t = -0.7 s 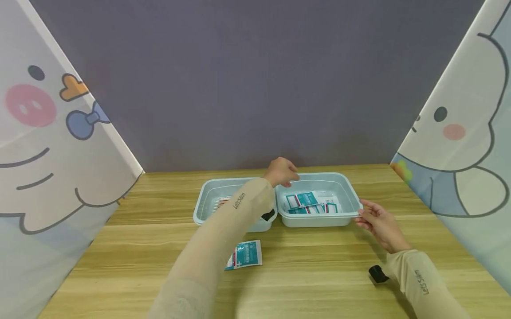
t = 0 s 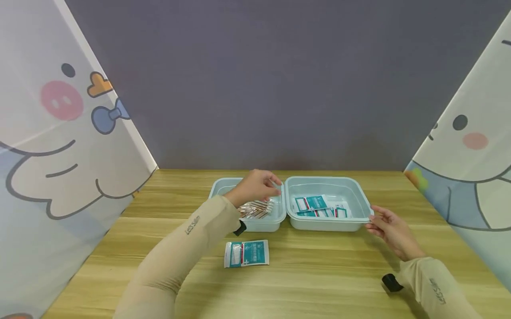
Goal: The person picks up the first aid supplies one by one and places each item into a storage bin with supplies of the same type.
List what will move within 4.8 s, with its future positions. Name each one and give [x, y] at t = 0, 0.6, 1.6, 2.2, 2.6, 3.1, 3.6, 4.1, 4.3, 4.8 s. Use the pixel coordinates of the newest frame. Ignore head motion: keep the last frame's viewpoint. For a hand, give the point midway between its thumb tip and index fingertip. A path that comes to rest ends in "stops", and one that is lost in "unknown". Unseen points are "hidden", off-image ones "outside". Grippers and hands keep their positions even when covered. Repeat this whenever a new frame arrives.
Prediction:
left hand: [281, 191] [238, 226] [231, 259] [233, 259] [233, 257] [234, 256] [233, 255] [230, 261] [229, 260] [233, 256]

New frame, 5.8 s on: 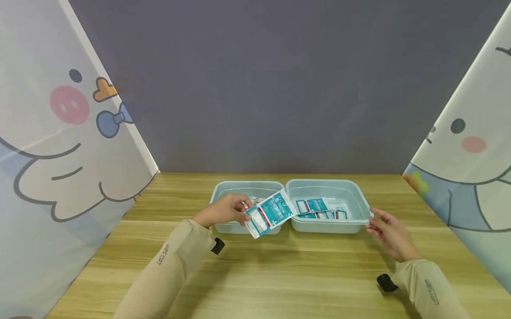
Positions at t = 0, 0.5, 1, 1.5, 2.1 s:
teal and white first aid packet: [269, 213] [273, 188] [287, 177] [301, 175] [320, 181]
left hand: [249, 220] [254, 195] [269, 183] [286, 179] [307, 183]

